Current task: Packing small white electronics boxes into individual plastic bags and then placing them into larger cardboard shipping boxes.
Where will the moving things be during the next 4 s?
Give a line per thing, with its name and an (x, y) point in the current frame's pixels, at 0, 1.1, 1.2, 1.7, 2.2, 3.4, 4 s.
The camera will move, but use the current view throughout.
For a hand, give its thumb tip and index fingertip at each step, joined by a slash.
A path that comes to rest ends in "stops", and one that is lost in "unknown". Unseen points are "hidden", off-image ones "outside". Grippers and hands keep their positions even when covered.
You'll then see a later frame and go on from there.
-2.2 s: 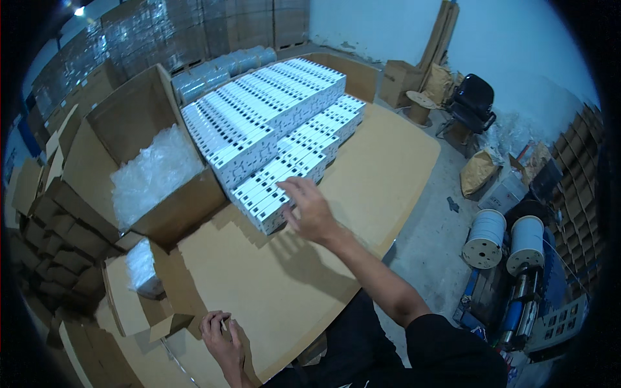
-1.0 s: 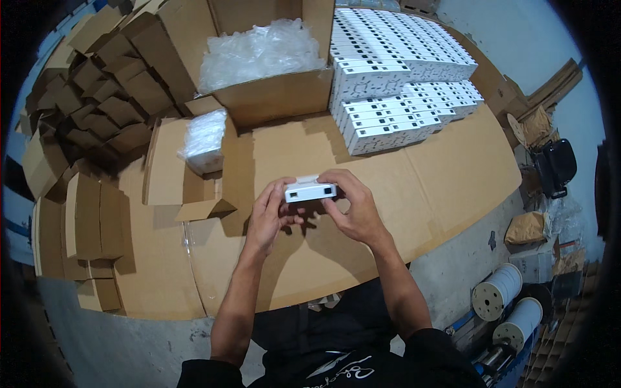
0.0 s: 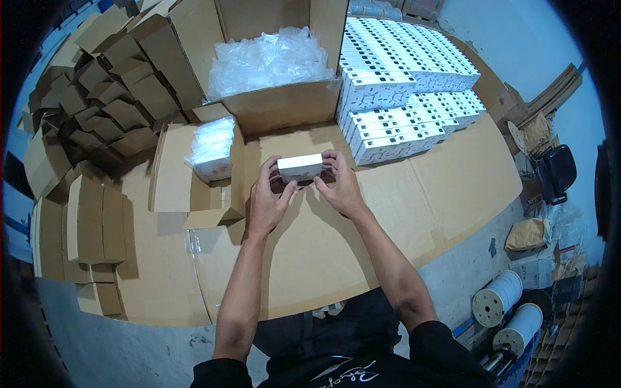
clear plastic bag: hidden hidden hidden outside (321, 207) (313, 236) (313, 236)
left hand: (294, 182)/(277, 157) (280, 35)/(271, 32) (278, 32)/(270, 30) outside (300, 219)/(293, 215) (293, 222)/(289, 215) (281, 209)/(281, 224)
right hand: (317, 179)/(323, 158) (322, 202)/(327, 178) (321, 202)/(327, 178) (324, 198)/(329, 176) (339, 203)/(340, 191) (330, 215)/(324, 221) (338, 206)/(331, 216)

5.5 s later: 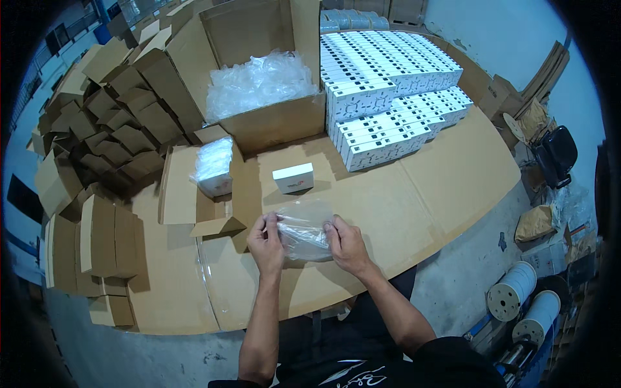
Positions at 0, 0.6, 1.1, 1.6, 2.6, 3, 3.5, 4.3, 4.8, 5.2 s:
small white electronics box: (294, 178) (294, 178) (294, 178) (294, 178) (294, 178) (300, 175) (304, 168) (305, 195) (303, 207) (306, 208)
clear plastic bag: (304, 232) (313, 234) (312, 227) (303, 231) (305, 223) (303, 221) (301, 222) (303, 229) (303, 221) (306, 216)
left hand: (274, 216)/(280, 218) (302, 230)/(296, 227) (315, 241)/(307, 230) (311, 239)/(304, 229) (312, 241)/(298, 226) (311, 241)/(297, 225) (310, 241)/(295, 225) (309, 241)/(293, 221) (290, 217)/(290, 216) (291, 214)/(291, 208)
right hand: (328, 225)/(327, 228) (331, 215)/(327, 218) (333, 205)/(340, 192) (316, 220)/(313, 212) (323, 172)/(313, 155) (316, 172)/(315, 160) (328, 170)/(333, 164) (323, 181)/(327, 172) (320, 192)/(320, 183) (318, 204)/(314, 199)

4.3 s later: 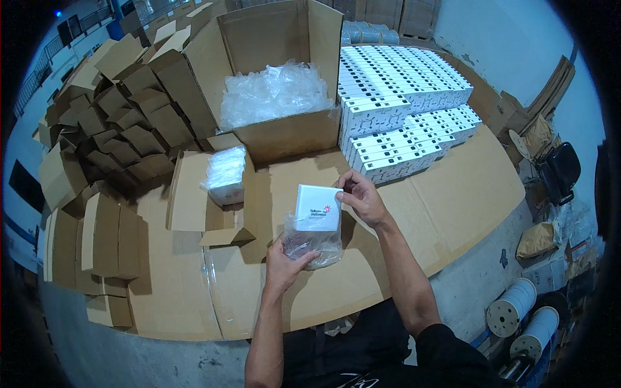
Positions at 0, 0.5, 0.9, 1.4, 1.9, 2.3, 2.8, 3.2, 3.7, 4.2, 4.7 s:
small white electronics box: (318, 209) (315, 220) (318, 222) (321, 236) (319, 231) (318, 234) (321, 228) (320, 229) (321, 229) (325, 228) (267, 175)
clear plastic bag: (312, 242) (314, 234) (316, 229) (319, 232) (318, 231) (316, 233) (320, 224) (319, 229) (319, 229) (325, 228) (268, 173)
left hand: (318, 254)/(303, 233) (301, 230)/(301, 228) (302, 227)/(301, 221) (296, 218)/(302, 216) (306, 235)/(307, 226) (302, 225)/(299, 228) (298, 209)/(287, 201) (305, 218)/(307, 209) (316, 232)/(313, 218) (319, 237)/(312, 223) (319, 252)/(304, 230)
right hand: (336, 196)/(340, 187) (332, 206)/(332, 197) (330, 218)/(325, 213) (331, 214)/(323, 212) (330, 228)/(325, 221) (329, 226)/(336, 230) (336, 212)/(337, 202) (327, 227)/(324, 215) (329, 230)/(327, 219) (340, 226)/(335, 215) (291, 184)/(288, 173)

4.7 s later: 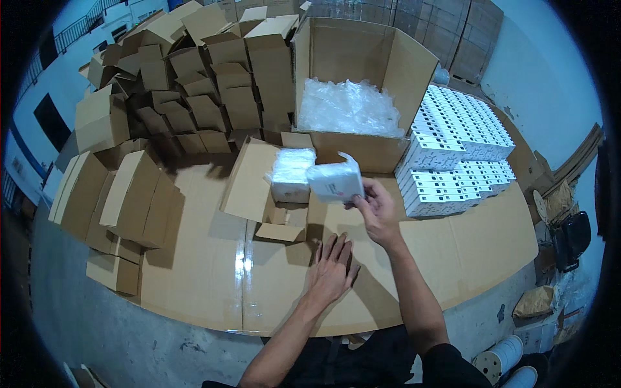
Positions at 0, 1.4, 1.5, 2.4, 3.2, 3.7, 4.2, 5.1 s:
small white electronics box: (337, 183) (288, 186) (286, 190) hidden (290, 194) stops
clear plastic bag: (337, 181) (287, 184) (285, 189) hidden (289, 192) stops
small white electronics box: (483, 194) (483, 194) (483, 194) (483, 194) (486, 207) (438, 242) (368, 205) (368, 213)
left hand: (356, 266)/(347, 242) (344, 275)/(341, 252) (341, 274)/(339, 251) (344, 262)/(339, 242) (337, 261)/(334, 242) (364, 252)/(366, 241) (346, 217)/(344, 207) (347, 225)/(344, 208)
right hand: (354, 197)/(352, 187) (292, 189)/(292, 179) (294, 196)/(294, 181) (493, 200)/(501, 186) (484, 214)/(486, 204) (440, 249)/(441, 238) (377, 222)/(376, 213) (376, 228)/(384, 212)

